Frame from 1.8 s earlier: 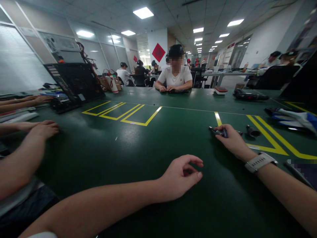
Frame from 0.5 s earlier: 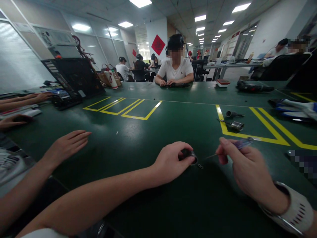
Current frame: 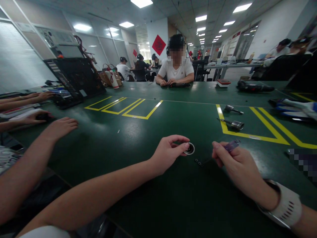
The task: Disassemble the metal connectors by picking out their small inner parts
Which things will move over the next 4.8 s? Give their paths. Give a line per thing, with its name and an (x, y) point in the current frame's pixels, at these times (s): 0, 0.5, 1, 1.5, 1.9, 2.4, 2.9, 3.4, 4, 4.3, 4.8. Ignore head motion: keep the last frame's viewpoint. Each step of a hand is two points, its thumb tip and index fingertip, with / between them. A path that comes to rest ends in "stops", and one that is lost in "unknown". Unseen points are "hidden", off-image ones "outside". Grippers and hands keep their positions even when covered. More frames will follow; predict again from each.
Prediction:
purple-handled screwdriver: (223, 151) (223, 151) (224, 169) (213, 186) (210, 187) (209, 184) (207, 188) (233, 161) (222, 157) (221, 152) (220, 169)
cylindrical metal connector: (188, 148) (187, 144) (189, 147) (186, 151) (186, 150) (185, 151) (185, 151) (184, 143) (184, 139) (186, 142) (188, 148)
left hand: (191, 146)/(191, 142) (186, 144)/(188, 137) (192, 151)/(191, 140) (191, 153)/(190, 145) (190, 153)/(189, 144) (190, 153)/(189, 146) (190, 152)/(189, 144) (187, 149)/(186, 138) (186, 143)/(184, 133) (187, 146)/(187, 137) (190, 150)/(193, 142)
right hand: (213, 144)/(214, 160) (216, 141)/(215, 154) (213, 165)/(204, 165) (205, 180)/(194, 176) (204, 181)/(193, 181) (202, 178)/(195, 179) (202, 181)/(195, 182) (218, 156)/(217, 169) (211, 151)/(211, 165) (215, 143)/(213, 154) (209, 167)/(200, 164)

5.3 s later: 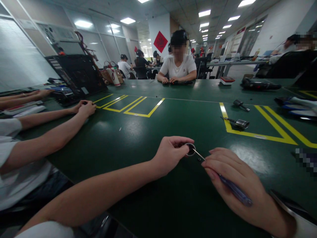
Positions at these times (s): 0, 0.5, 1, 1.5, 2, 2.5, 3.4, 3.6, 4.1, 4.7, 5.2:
purple-handled screwdriver: (221, 177) (240, 162) (226, 153) (233, 155) (212, 180) (210, 182) (206, 166) (232, 136) (273, 113) (233, 121) (207, 147)
cylindrical metal connector: (189, 149) (187, 145) (188, 143) (189, 145) (189, 147) (188, 147) (196, 152) (220, 132) (263, 118) (267, 123) (267, 123)
cylindrical metal connector: (240, 124) (240, 124) (240, 124) (240, 124) (240, 124) (240, 124) (240, 124) (240, 124) (240, 124) (243, 120) (201, 149)
left hand: (192, 147)/(197, 143) (190, 144)/(193, 138) (187, 142)/(192, 137) (188, 144)/(191, 137) (190, 149)/(191, 140) (189, 148)/(189, 141) (207, 166)/(201, 144) (206, 165)/(202, 142) (205, 163)/(204, 147) (205, 164)/(204, 149) (201, 160)/(203, 151)
right hand: (211, 172)/(199, 167) (225, 155)/(219, 165) (215, 145)/(213, 159) (224, 150)/(217, 156) (205, 174)/(199, 178) (203, 176)/(197, 180) (204, 168)/(195, 166) (223, 138)/(220, 136) (261, 113)/(271, 114) (229, 120)/(232, 121) (202, 151)/(199, 147)

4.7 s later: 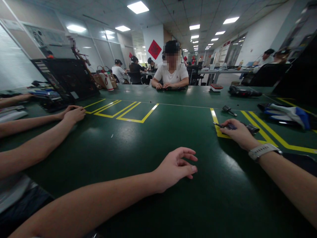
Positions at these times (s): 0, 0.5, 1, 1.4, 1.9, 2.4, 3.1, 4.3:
purple-handled screwdriver: (223, 126) (200, 153) (207, 150) (231, 147) (219, 151) (221, 157) (219, 154) (210, 190)
cylindrical metal connector: (230, 127) (193, 156) (193, 161) (194, 160) (190, 150) (187, 143) (186, 145) (181, 152)
left hand: (198, 171)/(196, 155) (194, 167)/(195, 158) (196, 171)/(195, 157) (196, 164)/(195, 155) (192, 155)/(191, 149) (185, 144)/(183, 139) (183, 144)/(185, 138) (186, 155)/(184, 146)
right hand: (219, 126)/(222, 127) (195, 157)/(192, 153) (199, 154)/(194, 143) (223, 132)/(220, 146) (209, 141)/(211, 160) (207, 147)/(211, 166) (207, 144)/(213, 163) (200, 180)/(196, 186)

